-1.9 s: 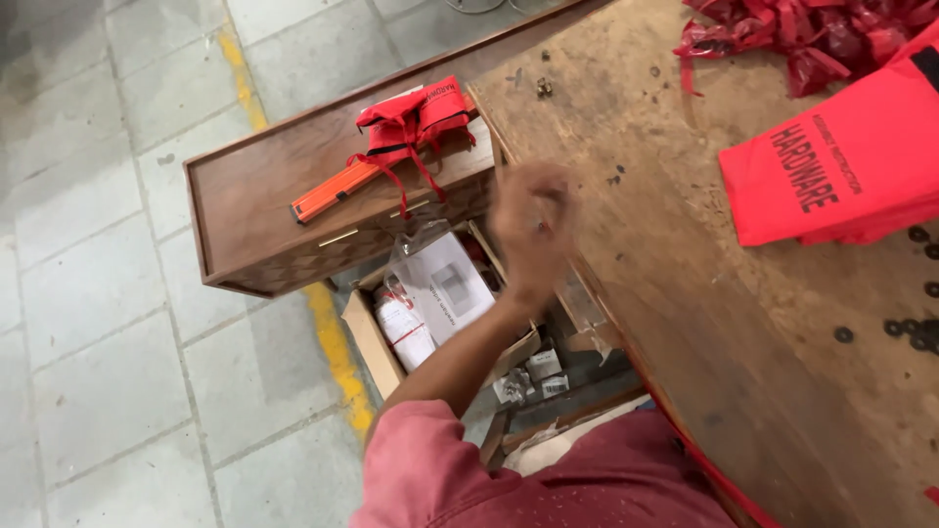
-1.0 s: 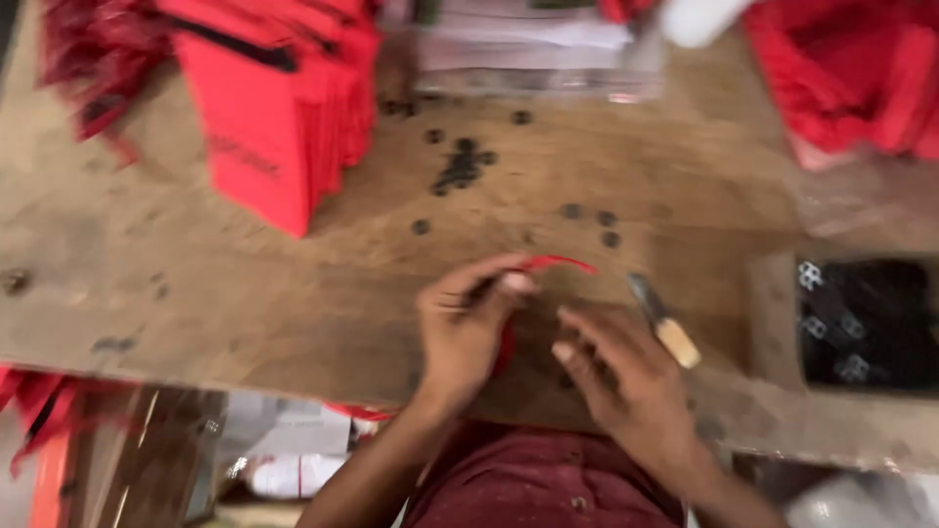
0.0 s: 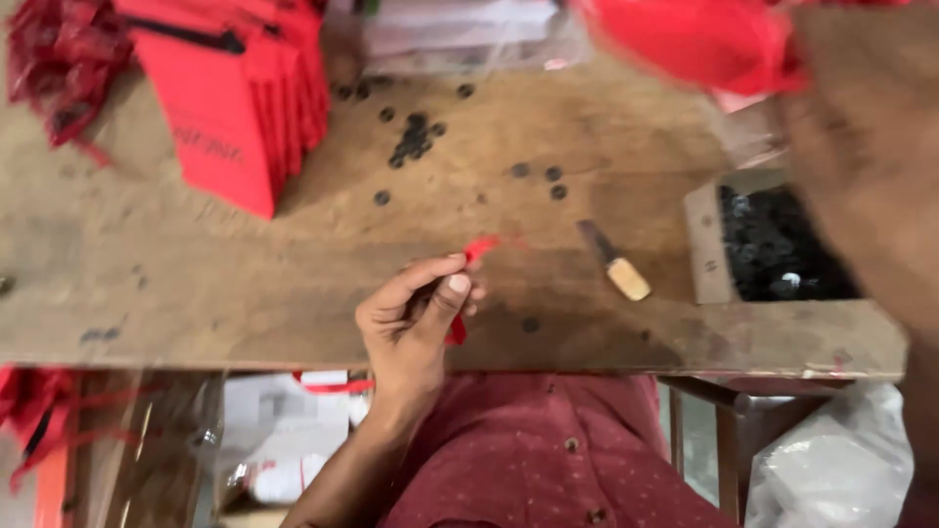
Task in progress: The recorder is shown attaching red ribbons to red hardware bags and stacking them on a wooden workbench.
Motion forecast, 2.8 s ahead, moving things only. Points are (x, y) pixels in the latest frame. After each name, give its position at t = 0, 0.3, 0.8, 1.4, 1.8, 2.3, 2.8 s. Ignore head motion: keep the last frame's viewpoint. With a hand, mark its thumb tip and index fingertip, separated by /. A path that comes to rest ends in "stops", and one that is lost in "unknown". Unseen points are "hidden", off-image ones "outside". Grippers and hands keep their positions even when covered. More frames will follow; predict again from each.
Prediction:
red zippered hardware bag: (690, 41) (476, 229) (504, 225) stops
long red ribbon: (467, 264) (439, 298) (587, 297) (575, 347) (577, 330) (567, 341) (574, 346)
left hand: (459, 281)/(461, 261) (442, 329)/(441, 300) (575, 345)/(582, 323) (572, 340)/(581, 323) (579, 337)/(558, 327) (565, 320)/(551, 336) (573, 344)/(573, 320)
right hand: (759, 116)/(748, 74) (570, 250)/(532, 218) (602, 308)/(586, 295) (588, 351)/(578, 317) (587, 332)/(587, 313) stops

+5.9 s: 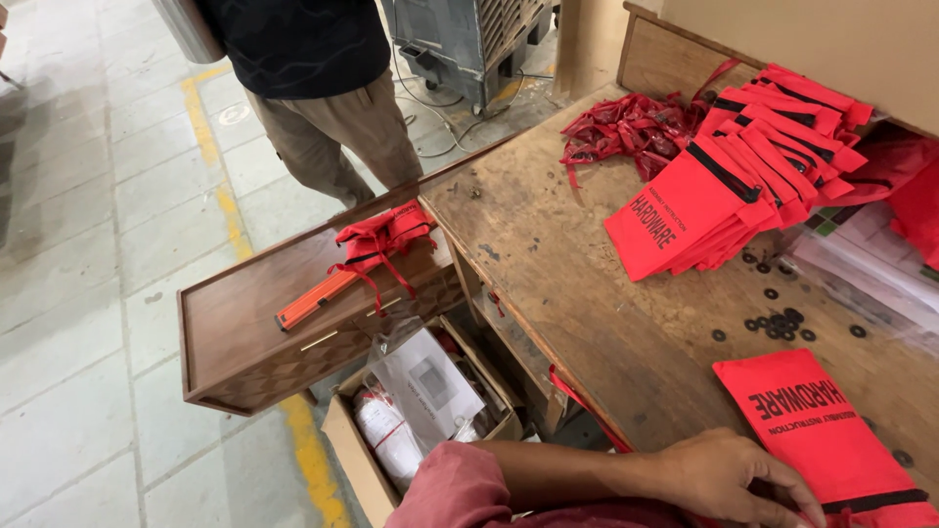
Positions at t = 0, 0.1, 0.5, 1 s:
red zippered hardware bag: (819, 436) (816, 437) (814, 436) (817, 455)
long red ribbon: (590, 409) (590, 409) (590, 413) (588, 430)

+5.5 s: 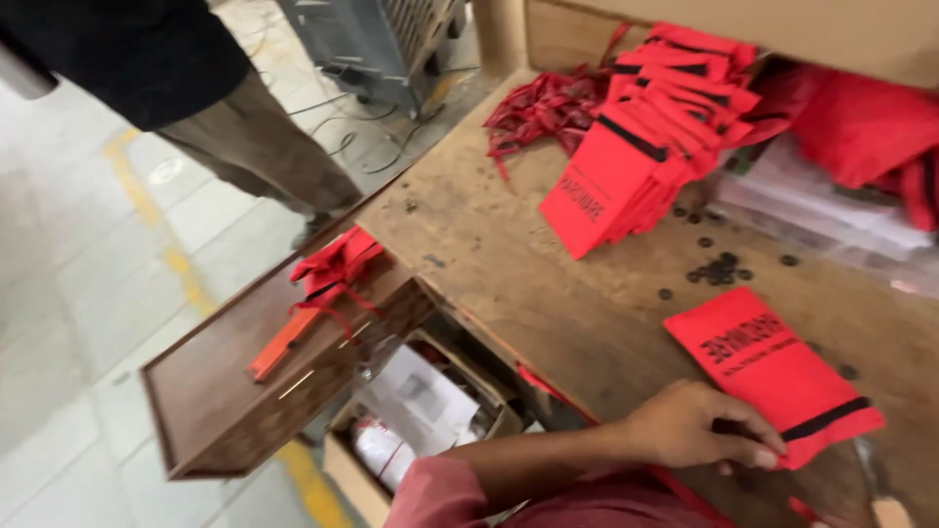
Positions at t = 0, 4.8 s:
red zippered hardware bag: (767, 375) (742, 349)
left hand: (770, 459)/(773, 451) (714, 417)/(727, 412)

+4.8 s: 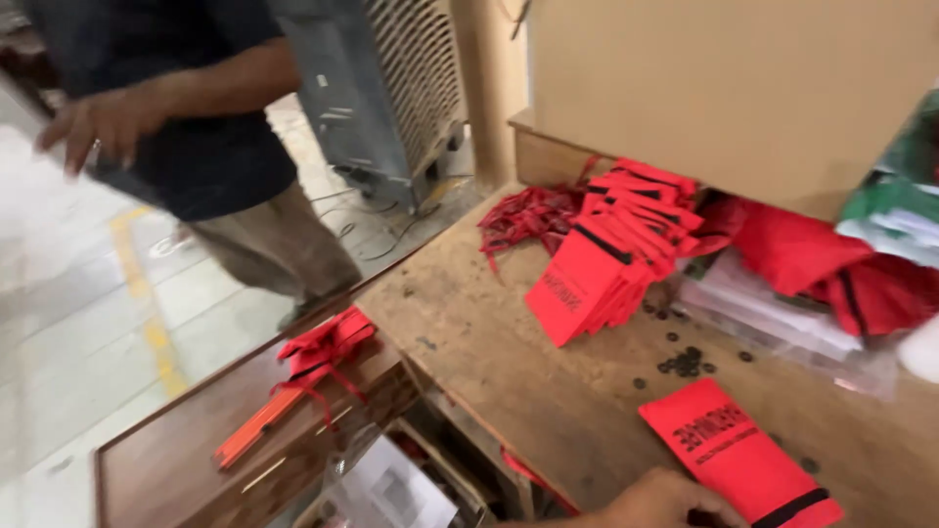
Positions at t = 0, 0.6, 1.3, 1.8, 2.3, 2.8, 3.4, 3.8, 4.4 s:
red zippered hardware bag: (734, 455) (735, 435) (738, 450) (741, 456) (745, 456) (741, 460) (752, 455) stops
left hand: outside/(727, 524) (723, 514)/(746, 503) outside outside outside outside outside outside outside

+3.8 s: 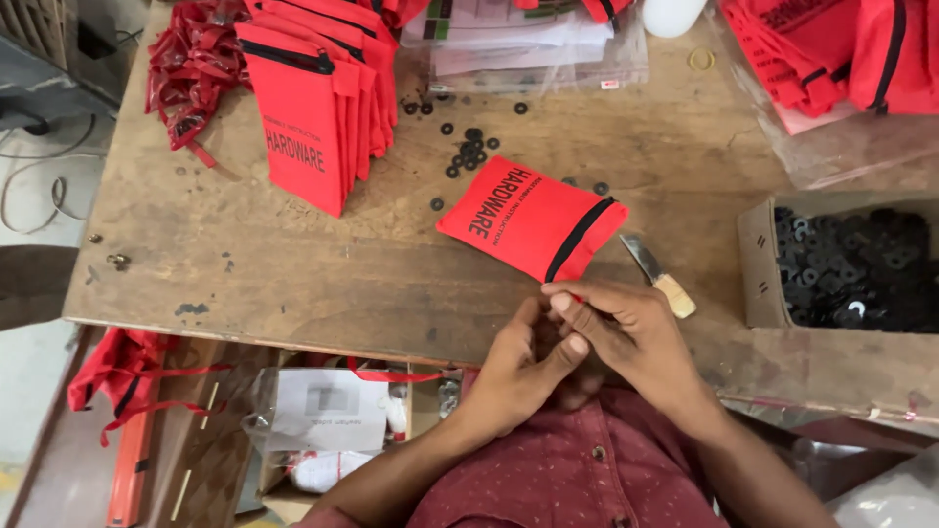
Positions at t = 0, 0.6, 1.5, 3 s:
red zippered hardware bag: (531, 219) (529, 223) (625, 337) (611, 311)
long red ribbon: (575, 305) (570, 288) (494, 352) (525, 346)
left hand: (578, 337)/(573, 313) (547, 309)/(564, 311) (555, 268)/(603, 271) (605, 292)/(624, 296)
right hand: (568, 307)/(557, 283) (594, 261)/(590, 260) (643, 294)/(604, 258) (622, 302)/(669, 250)

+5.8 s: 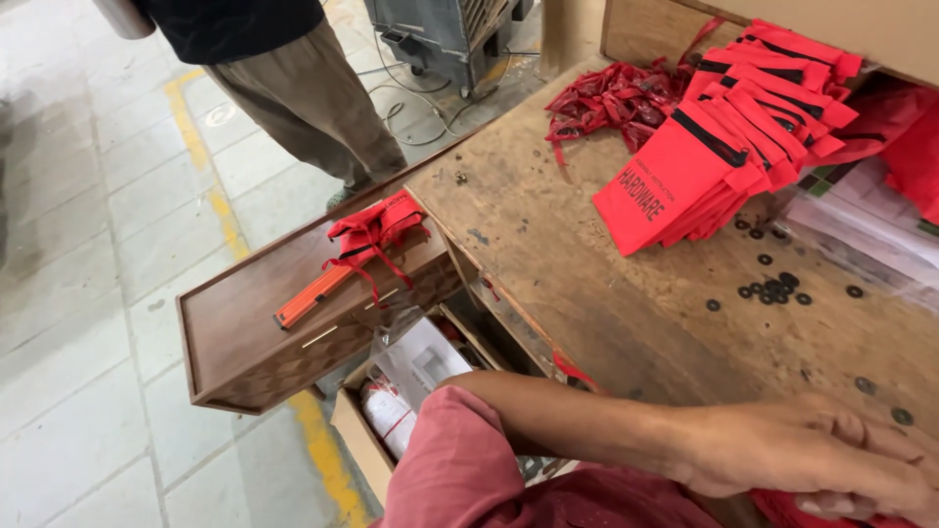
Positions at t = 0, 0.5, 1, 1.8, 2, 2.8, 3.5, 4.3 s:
red zippered hardware bag: (814, 512) outside outside (937, 445) outside outside stops
long red ribbon: (575, 373) (610, 401) (904, 502) outside outside (915, 499) outside (846, 521)
left hand: (935, 510)/outside outside outside outside (887, 458)/(906, 443) (844, 524)/(906, 524) outside outside/(838, 516)

